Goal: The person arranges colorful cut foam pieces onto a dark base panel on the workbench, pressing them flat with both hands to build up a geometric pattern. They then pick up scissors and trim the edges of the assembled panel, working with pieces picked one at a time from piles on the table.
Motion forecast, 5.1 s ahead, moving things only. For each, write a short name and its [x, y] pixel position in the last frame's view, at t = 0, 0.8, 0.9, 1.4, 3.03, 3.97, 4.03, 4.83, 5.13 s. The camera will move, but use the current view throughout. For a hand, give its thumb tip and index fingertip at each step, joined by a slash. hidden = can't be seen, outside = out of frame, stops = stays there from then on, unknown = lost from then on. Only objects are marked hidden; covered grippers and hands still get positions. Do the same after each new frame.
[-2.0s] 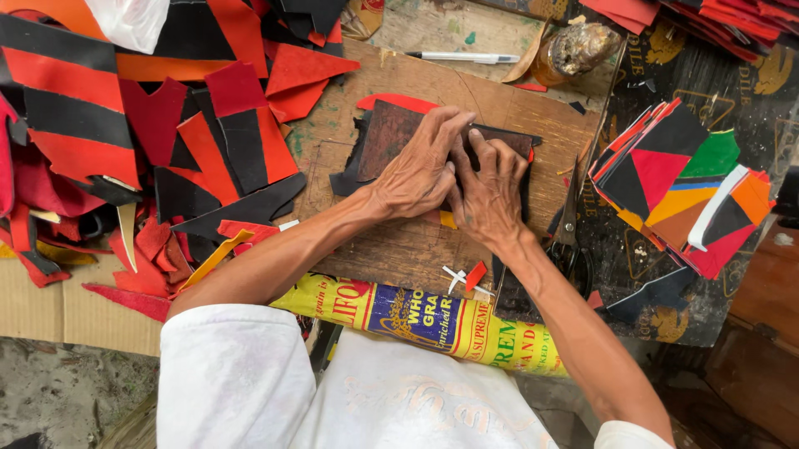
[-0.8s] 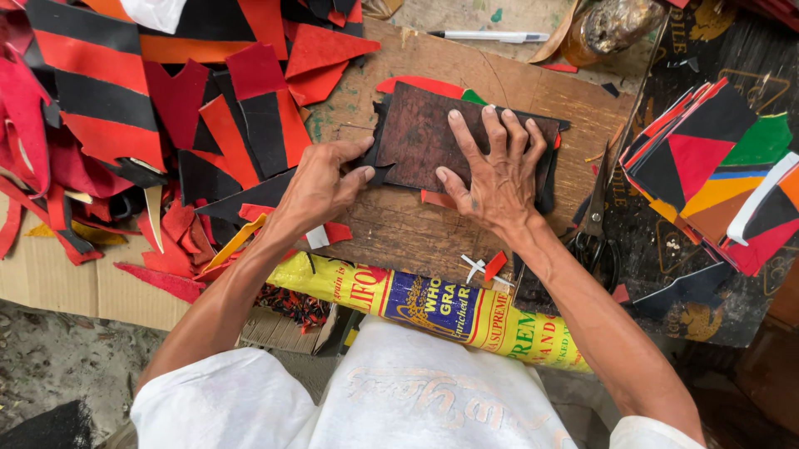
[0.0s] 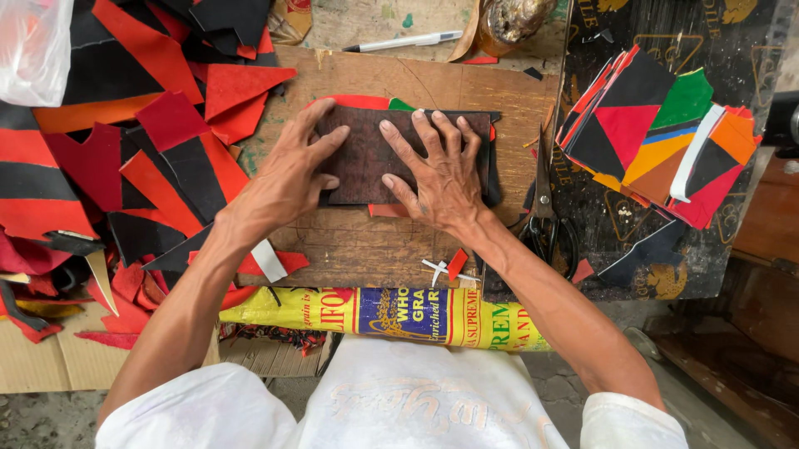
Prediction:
white ballpoint pen: [403, 42] [403, 42] [403, 42] [403, 42] [403, 42] [426, 7] [433, 20] [511, 172] [511, 173]
left hand: [334, 187]/[348, 130] [431, 189]/[445, 150] [438, 192]/[453, 149] [444, 193]/[458, 148] [399, 81]/[408, 60] outside outside/[397, 3] [490, 179]/[484, 175] [492, 182]/[488, 177]
right hand: [386, 181]/[386, 129] [456, 158]/[453, 124] [479, 159]/[487, 125] [492, 177]/[511, 125] [385, 184]/[414, 120] [376, 178]/[406, 117] [376, 179]/[405, 118] [368, 180]/[407, 123] [365, 185]/[407, 126]

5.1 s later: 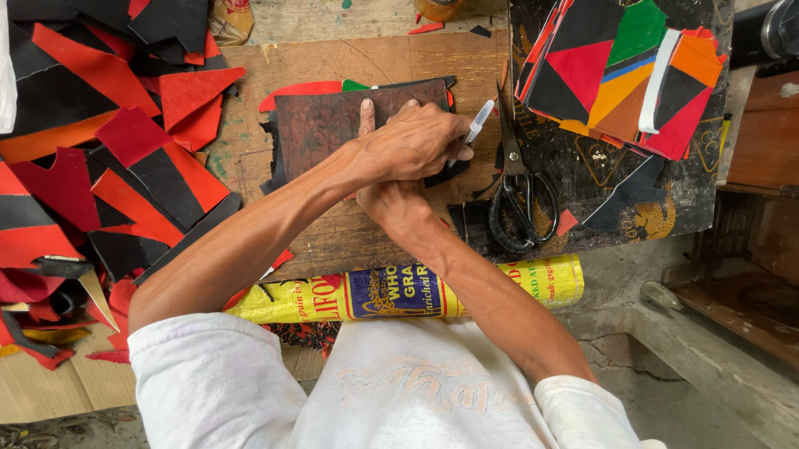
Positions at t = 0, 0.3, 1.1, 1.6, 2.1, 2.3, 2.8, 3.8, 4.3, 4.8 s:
white ballpoint pen: [472, 133] [471, 138] [464, 159] [473, 158] [472, 158] [473, 157] [471, 152] [463, 64] [457, 45] [459, 46]
left hand: [463, 150]/[459, 146] [447, 159]/[455, 151] [433, 162]/[455, 160] [440, 154]/[446, 162] [448, 165]/[462, 160] [454, 158]/[463, 146] [453, 162]/[452, 159] [455, 90]/[447, 79] [445, 73]/[448, 66] [444, 69]/[453, 57]
right hand: [346, 176]/[373, 110] [350, 165]/[374, 108] [343, 169]/[367, 115] [346, 175]/[372, 111] [351, 166]/[372, 109] [354, 165]/[373, 110] [356, 164]/[372, 109] [365, 174]/[386, 131] [352, 170]/[382, 121] [353, 171]/[381, 122]

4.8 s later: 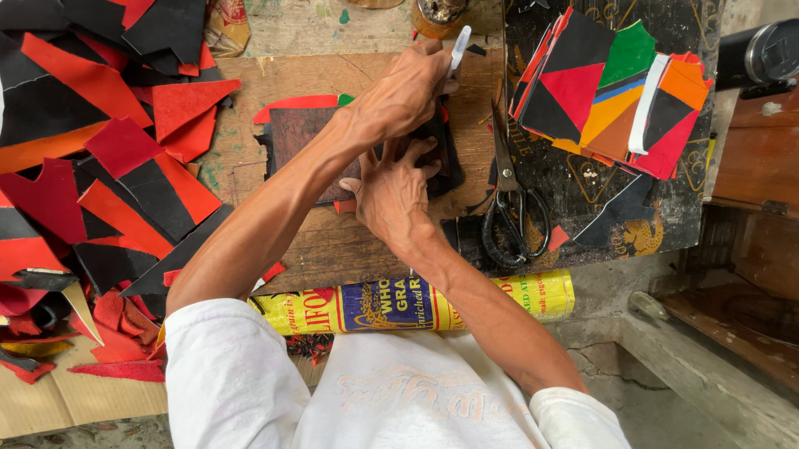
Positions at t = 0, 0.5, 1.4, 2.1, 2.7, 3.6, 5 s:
white ballpoint pen: [454, 62] [454, 61] [378, 78] [370, 81] [364, 83] [388, 90] [332, 32]
left hand: [439, 84]/[448, 72] [432, 86]/[460, 61] [382, 95]/[382, 82] [369, 103]/[370, 90] [375, 101]/[374, 93] [347, 107]/[341, 89] [347, 31]/[336, 23]
right hand: [347, 181]/[376, 134] [348, 181]/[377, 136] [355, 179]/[370, 125] [356, 183]/[366, 118] [364, 184]/[354, 137] [361, 182]/[345, 120] [362, 181]/[346, 121]

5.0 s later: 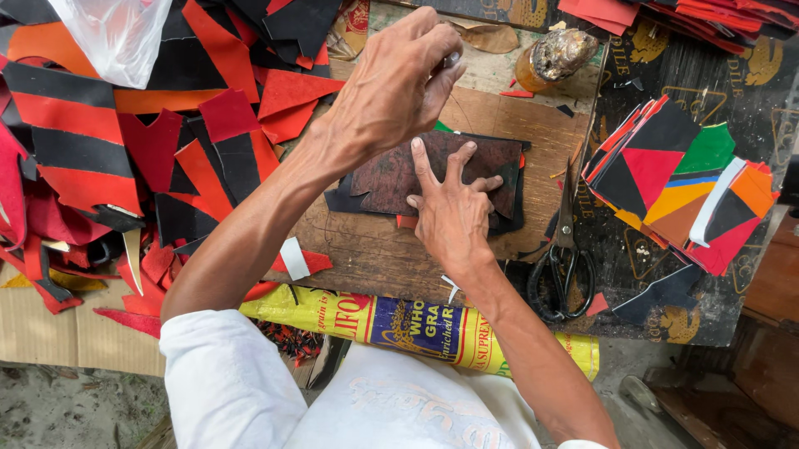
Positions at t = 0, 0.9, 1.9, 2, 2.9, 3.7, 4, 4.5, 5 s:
white ballpoint pen: [446, 62] [402, 92] [354, 99] [356, 102] [340, 134] [342, 199] [344, 196] [341, 194] [368, 190]
left hand: [460, 65]/[452, 56] [422, 108]/[417, 109] [369, 105]/[364, 102] [365, 108]/[366, 102] [358, 131]/[357, 124] [347, 200]/[352, 185] [345, 202]/[353, 187] [348, 200]/[351, 189] [362, 198]/[370, 188]
right hand: [415, 201]/[418, 142] [413, 196]/[417, 139] [399, 198]/[405, 142] [395, 200]/[403, 139] [397, 200]/[382, 145] [396, 205]/[383, 143] stops

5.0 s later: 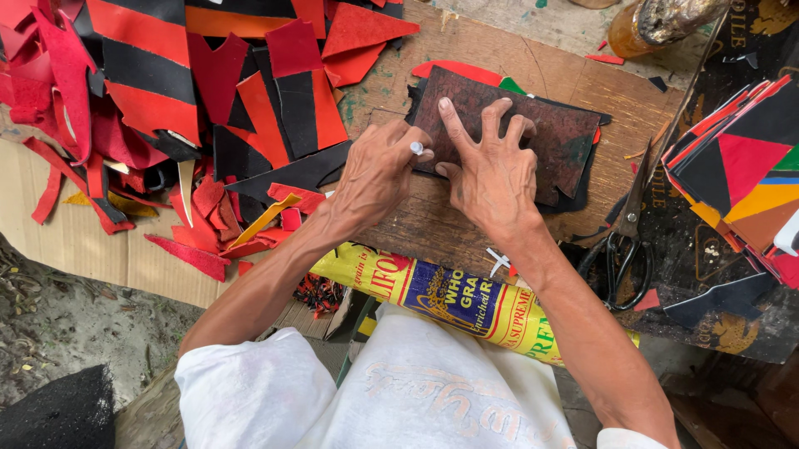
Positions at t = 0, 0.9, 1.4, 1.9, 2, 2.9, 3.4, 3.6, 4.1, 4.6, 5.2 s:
white ballpoint pen: [419, 150] [410, 165] [404, 161] [450, 156] [452, 157] [451, 153] [459, 157] [484, 166] [481, 166] [501, 192] [504, 181]
left hand: [412, 158]/[423, 148] [406, 175]/[414, 160] [400, 174]/[411, 160] [437, 176]/[445, 157] [437, 177]/[446, 158] [444, 175]/[457, 159] [452, 176]/[458, 161] [473, 185]/[485, 167] [485, 187]/[487, 174] [482, 211]/[504, 193] [498, 201]/[512, 190]
right hand: [445, 171]/[443, 102] [445, 168]/[448, 100] [442, 166]/[450, 100] [464, 167]/[453, 103] [462, 172]/[456, 104] [483, 177]/[473, 121] [494, 183]/[478, 149] [500, 184]/[481, 149] [506, 190]/[487, 161] [508, 188]/[503, 167] [526, 190]/[504, 166]

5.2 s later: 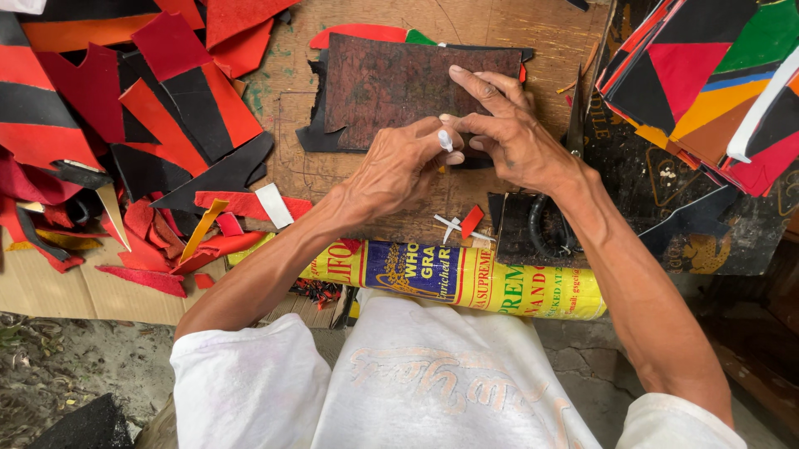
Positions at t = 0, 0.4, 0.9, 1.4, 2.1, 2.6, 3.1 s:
white ballpoint pen: [446, 141] [447, 139] [473, 158] [469, 172] [457, 145] [322, 48] [351, 48]
dark brown rectangular template: [422, 96] [422, 96] [422, 96] [422, 96] [422, 96] [424, 87] [425, 79]
left hand: [445, 163]/[455, 149] [449, 164]/[453, 147] [465, 172]/[483, 154] [483, 178]/[485, 162] [438, 170]/[454, 149] [335, 76]/[341, 69] [363, 85]/[358, 88]
right hand: [478, 146]/[448, 126] [481, 145]/[457, 129] [486, 144]/[463, 133] [481, 146]/[451, 132] [491, 141]/[461, 129] [442, 122]/[445, 67] [440, 116]/[440, 63]

